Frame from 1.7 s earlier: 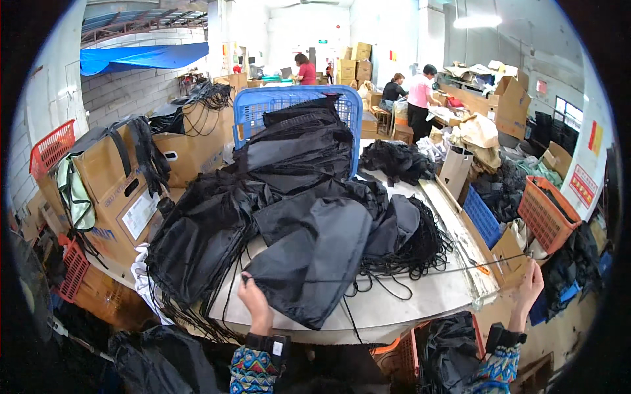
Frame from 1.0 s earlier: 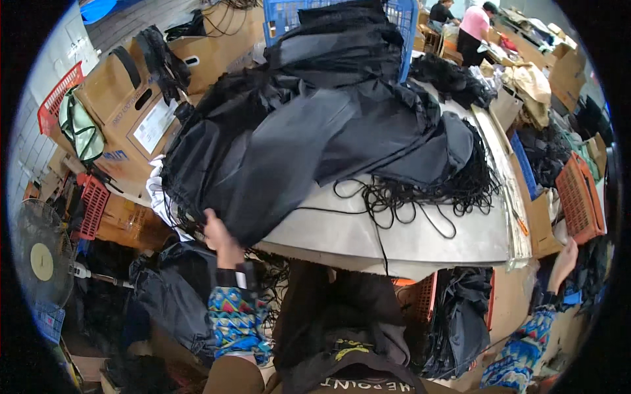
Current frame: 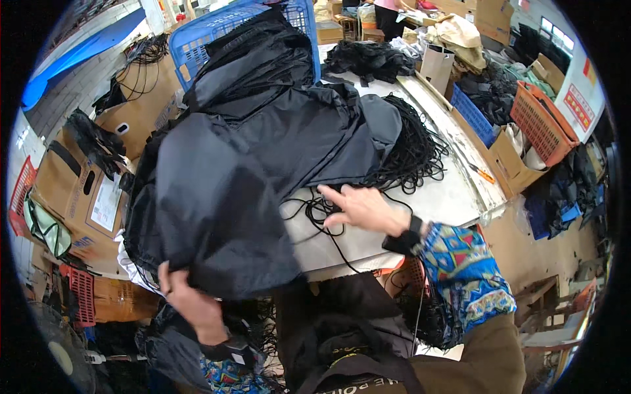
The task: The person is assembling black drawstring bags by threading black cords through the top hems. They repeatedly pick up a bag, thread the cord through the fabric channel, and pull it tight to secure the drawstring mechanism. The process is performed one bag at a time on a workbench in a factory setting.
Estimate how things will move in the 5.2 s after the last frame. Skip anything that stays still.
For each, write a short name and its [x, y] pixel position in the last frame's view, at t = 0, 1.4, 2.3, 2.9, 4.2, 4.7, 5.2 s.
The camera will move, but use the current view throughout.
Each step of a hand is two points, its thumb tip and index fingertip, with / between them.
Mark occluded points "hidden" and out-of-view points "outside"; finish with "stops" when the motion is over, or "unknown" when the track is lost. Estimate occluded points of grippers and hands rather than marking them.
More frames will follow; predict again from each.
black drawstring bag: [219, 212] [275, 179] [263, 173] stops
black cord: [340, 251] [340, 251] [382, 246] [370, 239] [339, 252] [337, 269] [340, 267]
metal wire threading needle: [418, 315] [323, 271] [329, 195] hidden [423, 242] [340, 271] [344, 268]
left hand: [191, 272]/[173, 261] [214, 221]/[209, 212] [247, 239]/[240, 228] [347, 252]/[353, 264] [226, 255]/[242, 233] [321, 266]/[323, 252] [336, 271]/[329, 245]
right hand: [329, 223]/[328, 187] [329, 262]/[336, 243] [340, 204]/[348, 194] [394, 227]/[394, 221] [397, 260]/[399, 270] [346, 273]/[345, 265] [346, 268]/[347, 262]

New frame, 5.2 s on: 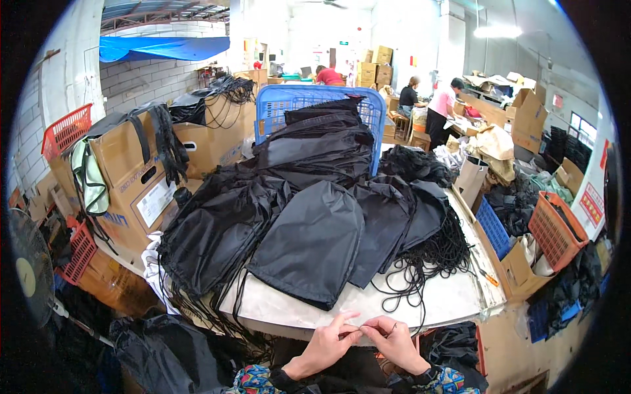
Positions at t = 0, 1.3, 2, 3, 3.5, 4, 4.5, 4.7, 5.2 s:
black drawstring bag: [312, 243] [312, 243] [312, 243] [312, 243] [310, 242] [328, 256] stops
black cord: [359, 330] [342, 319] [348, 322] [396, 339] [379, 314] [404, 334] [403, 332] [404, 329] [411, 330]
metal wire threading needle: [363, 330] [353, 325] [351, 328] [425, 337] [383, 314] [348, 308] [348, 310] [349, 320] [356, 323]
left hand: [358, 330]/[357, 309] [340, 323]/[339, 320] [341, 324]/[344, 318] [378, 342]/[381, 339] [323, 300]/[323, 306] [326, 312]/[322, 317] [334, 309]/[334, 318] [334, 308]/[333, 317] [341, 317]/[340, 326]
right hand: [366, 330]/[366, 326] [362, 332]/[352, 336] [360, 333]/[351, 344] [421, 344]/[412, 343] [386, 319]/[379, 324] [350, 321]/[354, 315] [351, 322]/[354, 319] [357, 329]/[359, 328] [349, 329]/[348, 327]

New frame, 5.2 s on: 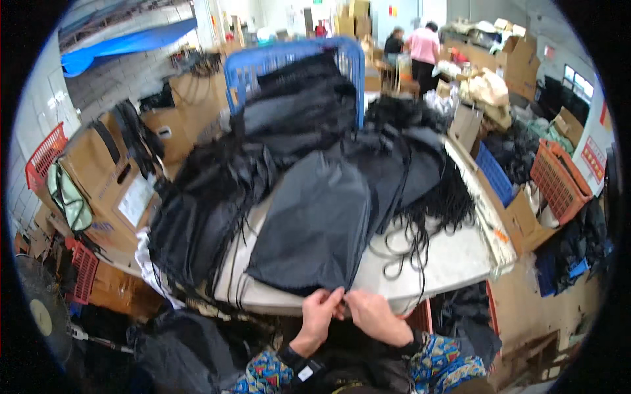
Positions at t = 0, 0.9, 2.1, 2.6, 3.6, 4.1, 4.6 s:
black drawstring bag: [314, 222] [333, 229] [360, 205] [343, 222] [336, 231] stops
black cord: [240, 291] [252, 282] [281, 286] [338, 312] [349, 308] [347, 305] [351, 302]
black cord: [418, 300] [423, 285] [394, 312] [430, 276] [371, 312] [370, 315] [359, 302]
metal wire threading needle: [357, 296] [373, 301] hidden [536, 274] [352, 266] [348, 265] [359, 299]
left hand: [341, 290]/[341, 300] [353, 288]/[359, 300] [372, 293]/[376, 280] [302, 267]/[302, 264] [329, 296]/[340, 296] [338, 288]/[340, 295] [339, 284]/[340, 291]
right hand: [350, 303]/[350, 301] [379, 304]/[378, 301] [394, 250]/[395, 211] [568, 272]/[565, 263] [360, 274]/[348, 281] [357, 277]/[348, 277] [374, 308]/[372, 301]

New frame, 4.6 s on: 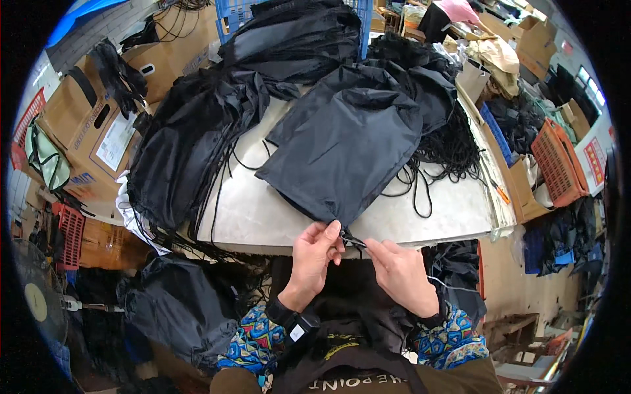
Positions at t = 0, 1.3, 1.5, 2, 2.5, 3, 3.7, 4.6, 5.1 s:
black drawstring bag: [343, 156] [336, 157] [351, 164] [356, 145] [414, 174] [412, 188] [254, 132] [325, 179] [333, 173]
black cord: [357, 246] [364, 249] [382, 259] [359, 259] [412, 171] [494, 237] [411, 243] [252, 232] [264, 210]
metal wire threading needle: [357, 242] [383, 256] [389, 241] [408, 194] [428, 118] [598, 197] hidden [388, 236] [393, 259]
left hand: [335, 224]/[336, 233] [320, 210]/[326, 221] [359, 234]/[365, 252] [358, 222]/[363, 224] [374, 245]/[366, 243] [334, 230]/[329, 225] [210, 194]/[223, 189] [262, 221]/[273, 216] [276, 194]/[274, 190]
right hand: [374, 254]/[372, 246] [389, 264]/[385, 256] [389, 258]/[386, 258] [374, 251]/[376, 259] [424, 141]/[420, 101] unknown

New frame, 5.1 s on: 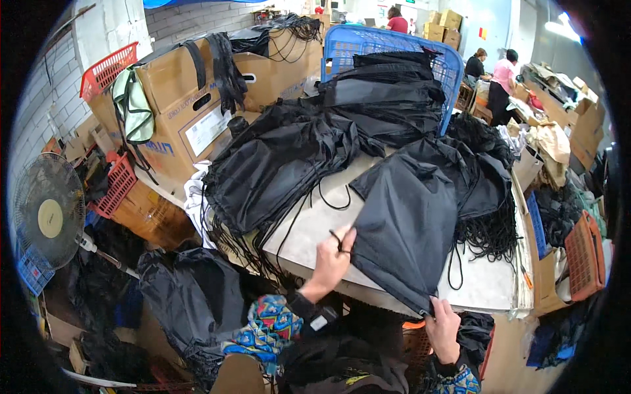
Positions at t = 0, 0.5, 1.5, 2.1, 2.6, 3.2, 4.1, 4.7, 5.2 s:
black drawstring bag: [406, 229] [257, 164] [284, 159] [269, 167] stops
black cord: [339, 242] [206, 192] hidden hidden hidden hidden hidden hidden hidden
black cord: hidden hidden [450, 270] [445, 287] [467, 293] [410, 323] [389, 276] [390, 299] [401, 309]
metal wire threading needle: [426, 313] hidden hidden [419, 352] hidden hidden hidden [401, 305] [403, 309]
left hand: [354, 232]/[352, 229] [239, 165]/[228, 162] [287, 156]/[289, 148] [409, 290]/[411, 302] [272, 228]/[291, 225] [380, 252]/[393, 263] [388, 275]/[394, 277] [393, 299]/[395, 297] [396, 305]/[400, 300]
right hand: [431, 317]/[433, 298] [418, 307]/[423, 297] [452, 286]/[458, 281] [404, 346]/[408, 340] [514, 276]/[521, 266] [411, 360]/[410, 360] [396, 360]/[391, 363] [410, 312]/[400, 315] [413, 313]/[406, 321]

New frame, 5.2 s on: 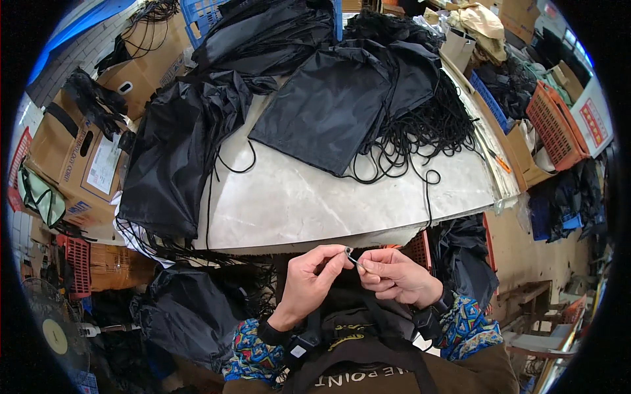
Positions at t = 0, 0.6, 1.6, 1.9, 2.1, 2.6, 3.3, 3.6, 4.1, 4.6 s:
black drawstring bag: [321, 110] [321, 110] [322, 118] [316, 166] [320, 154] [326, 140] [322, 142] [318, 145] [318, 152] [317, 154]
black cord: [352, 259] [351, 271] [462, 207] [418, 231] [420, 228] [428, 209] [427, 214] stops
metal wire threading needle: [353, 260] [352, 272] [468, 215] [427, 245] [408, 254] [411, 236] [350, 216] [348, 221] [354, 232] [352, 235]
left hand: [343, 258]/[347, 249] [346, 263]/[353, 262] [322, 200]/[326, 192] [308, 265]/[294, 259] [311, 250]/[307, 252] [333, 221]/[330, 219] [322, 216]/[313, 211] [336, 233]/[331, 232] [340, 229]/[339, 235] [334, 226]/[325, 233]
right hand: [368, 260]/[363, 272] [364, 273]/[359, 281] [473, 218]/[461, 218] [432, 245]/[417, 255] [408, 262]/[405, 275] [417, 241]/[407, 258] [342, 232]/[350, 217] [345, 235]/[349, 220] [344, 240]/[352, 226] [347, 241]/[351, 229]

